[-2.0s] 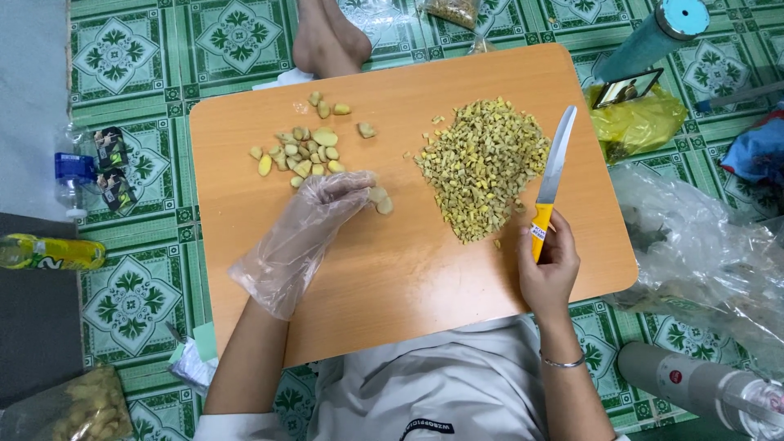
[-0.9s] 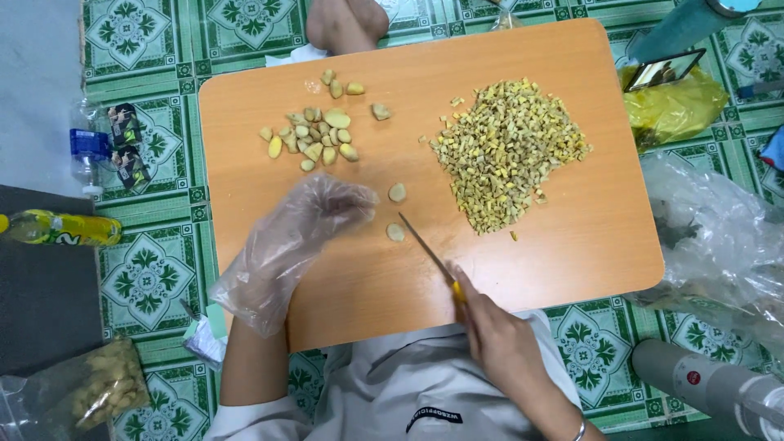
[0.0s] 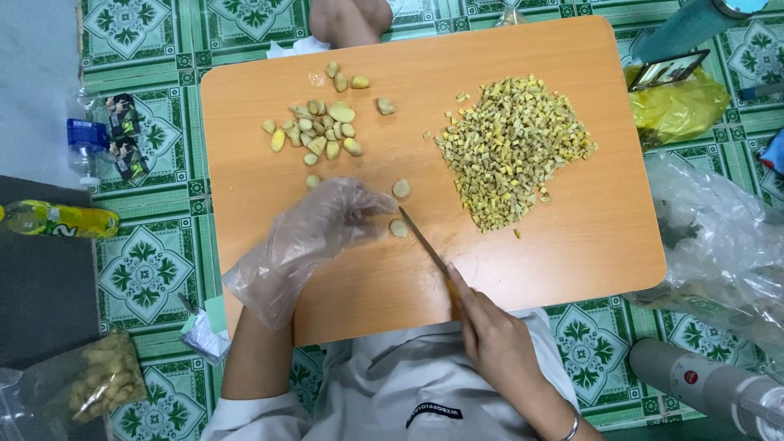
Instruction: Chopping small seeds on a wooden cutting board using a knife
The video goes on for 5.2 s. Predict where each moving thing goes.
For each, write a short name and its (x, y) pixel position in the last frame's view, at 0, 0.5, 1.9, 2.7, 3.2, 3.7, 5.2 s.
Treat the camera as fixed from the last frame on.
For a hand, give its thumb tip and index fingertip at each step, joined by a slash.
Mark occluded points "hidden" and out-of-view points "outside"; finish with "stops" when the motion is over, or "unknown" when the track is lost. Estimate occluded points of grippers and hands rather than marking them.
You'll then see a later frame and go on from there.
yellow-handled knife: (441, 265) (435, 267) (437, 269) (430, 266) (479, 256) (528, 258) (674, 209)
small round ginger slice: (398, 228) (397, 228) (398, 231) (398, 233) (399, 234) (452, 233) hidden
clear plastic zip bag: (741, 306) (741, 306) (741, 306) (741, 306) (741, 306) (741, 306) outside
left hand: (374, 237)/(386, 207) (375, 228)/(382, 201) (389, 229)/(389, 208) (391, 237)/(396, 207) (395, 242)/(408, 217) (440, 243)/(454, 216) outside
right hand: (465, 312)/(456, 263) (463, 313)/(451, 267) (457, 311)/(452, 268) (451, 307)/(446, 266) (495, 300)/(500, 258) (523, 292)/(530, 262) outside

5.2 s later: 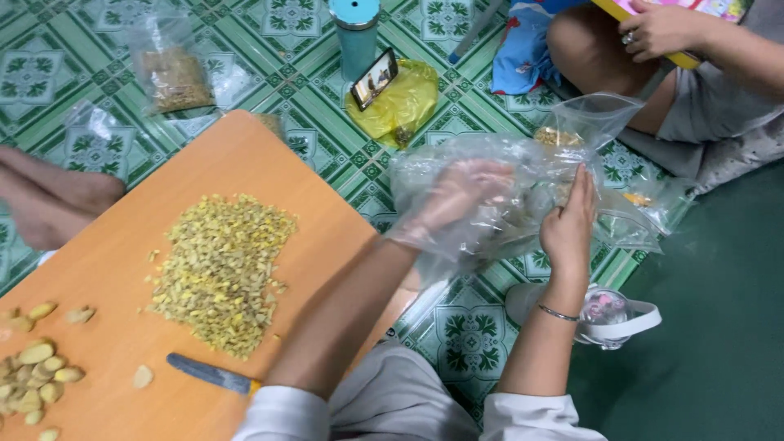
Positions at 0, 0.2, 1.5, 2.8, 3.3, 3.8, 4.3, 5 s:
yellow-handled knife: (239, 383) (239, 383) (176, 427) (213, 406) (213, 406) (213, 406) (256, 367) (245, 394)
small round ginger slice: (142, 376) (142, 376) (152, 395) (128, 410) hidden hidden hidden hidden
clear plastic zip bag: (606, 211) (591, 220) (524, 241) (524, 241) (542, 211) (537, 205) (510, 256) (510, 256)
left hand: (507, 189)/(515, 169) (450, 185)/(456, 177) outside outside/(86, 429) (437, 250)/(439, 235) (274, 253)/(309, 194) outside outside/(27, 380)
right hand: (562, 215)/(584, 166) (542, 222)/(555, 172) (233, 439)/(234, 405) (533, 265)/(538, 245) (516, 226)/(524, 179) (499, 214)/(507, 184) (312, 400)/(307, 361) (284, 426)/(286, 389)

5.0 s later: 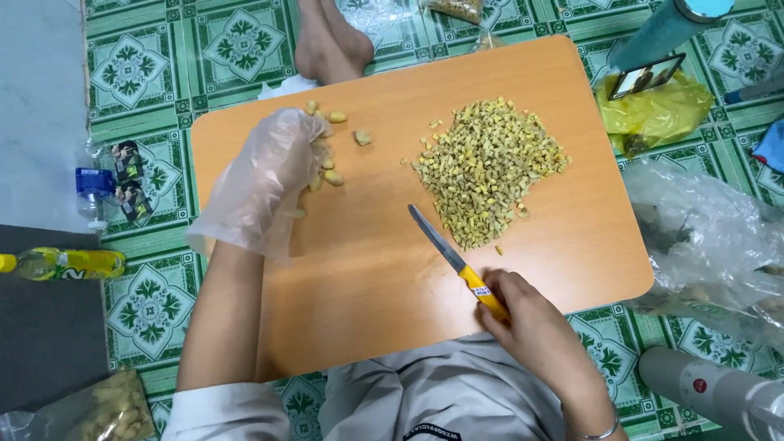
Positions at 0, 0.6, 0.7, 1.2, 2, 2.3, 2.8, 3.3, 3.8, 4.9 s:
yellow-handled knife: (457, 263) (461, 261) (463, 259) (444, 290) (449, 271) (468, 268) outside outside outside (535, 258)
large oval ginger slice: (321, 127) (333, 191) (335, 201) (345, 253) (345, 257) (359, 263) (397, 274) (417, 274) (418, 276) (395, 271)
clear plastic zip bag: (735, 309) (735, 309) (735, 309) (735, 309) (735, 309) (735, 309) (735, 309) (735, 309) outside outside
left hand: (315, 122)/(323, 135) (374, 296)/(397, 260) (371, 299)/(389, 263) (349, 267)/(336, 249) (342, 269)/(348, 250) (363, 276)/(357, 259) (405, 353)/(415, 331) (417, 301)/(424, 279) (420, 300)/(425, 279) (403, 296)/(403, 281)
right hand: (482, 311)/(488, 282) (483, 296)/(490, 281) (485, 300)/(492, 283) (477, 316)/(469, 289) (471, 301)/(471, 277) (489, 296)/(485, 278) outside outside outside (563, 313)/(567, 274)

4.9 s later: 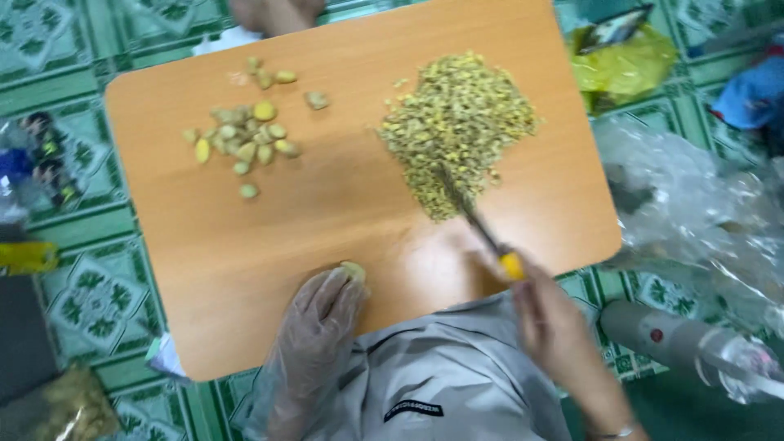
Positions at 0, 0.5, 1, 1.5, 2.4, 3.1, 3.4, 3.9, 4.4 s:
yellow-handled knife: (492, 243) (400, 279) (395, 285) (403, 276) outside outside outside outside outside
large oval ginger slice: (352, 271) (345, 266) (345, 266) (343, 264) (369, 270) stops
clear plastic zip bag: (723, 263) (723, 263) (723, 263) (723, 263) (723, 263) (723, 263) (723, 263) (754, 273) (713, 262)
left hand: (362, 296)/(360, 281) (350, 296)/(345, 278) (342, 294)/(339, 269) (343, 305)/(345, 272) (370, 299)/(369, 282) (370, 311)/(369, 288) stops
right hand: (524, 294)/(525, 255) (439, 324)/(417, 276) (435, 330)/(413, 284) (441, 319)/(420, 273) outside outside outside outside outside

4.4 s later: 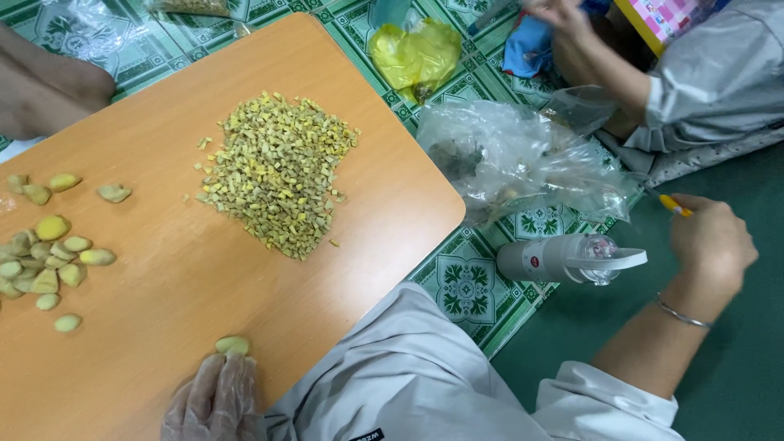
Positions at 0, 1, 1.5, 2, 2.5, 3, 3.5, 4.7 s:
yellow-handled knife: (657, 196) (278, 348) (278, 347) (268, 352) (287, 342) (278, 358) (257, 353) (271, 356)
large oval ginger slice: (233, 347) (213, 350) (216, 349) (204, 357) (206, 354) (210, 360) (205, 355) (201, 358)
left hand: (255, 383)/(241, 361) (235, 387)/(224, 359) (230, 393)/(222, 355) (226, 390)/(214, 358) (224, 385)/(219, 368) (226, 387)/(211, 361) (219, 395)/(211, 361) (222, 393)/(212, 368)
right hand: (688, 223)/(688, 204) (330, 376)/(281, 340) (333, 369)/(280, 341) (327, 373)/(268, 345) (344, 370)/(297, 338) (340, 386)/(284, 351) (319, 377)/(260, 348) (325, 392)/(278, 352)

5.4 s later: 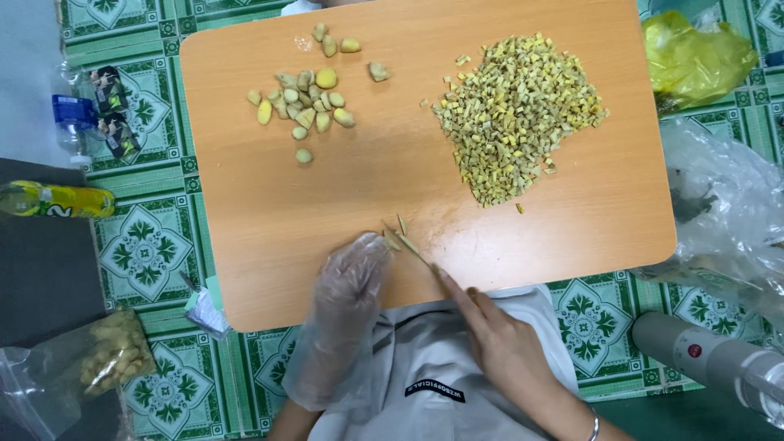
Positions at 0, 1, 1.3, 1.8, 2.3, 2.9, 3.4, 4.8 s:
yellow-handled knife: (432, 268) (429, 272) (433, 270) (476, 263) (438, 269) (431, 267) (430, 267) (423, 263)
left hand: (386, 266)/(384, 247) (381, 262)/(399, 234) (364, 257)/(387, 207) (400, 251)/(404, 226) (402, 264)/(403, 244) (397, 271)/(404, 245) (393, 274)/(412, 245) (399, 267)/(403, 243)
right hand: (473, 327)/(449, 271) (473, 316)/(449, 265) (483, 318)/(467, 269) (504, 309)/(498, 259) (467, 329)/(461, 274) (462, 327)/(451, 275) (465, 327)/(445, 269) (454, 318)/(434, 264)

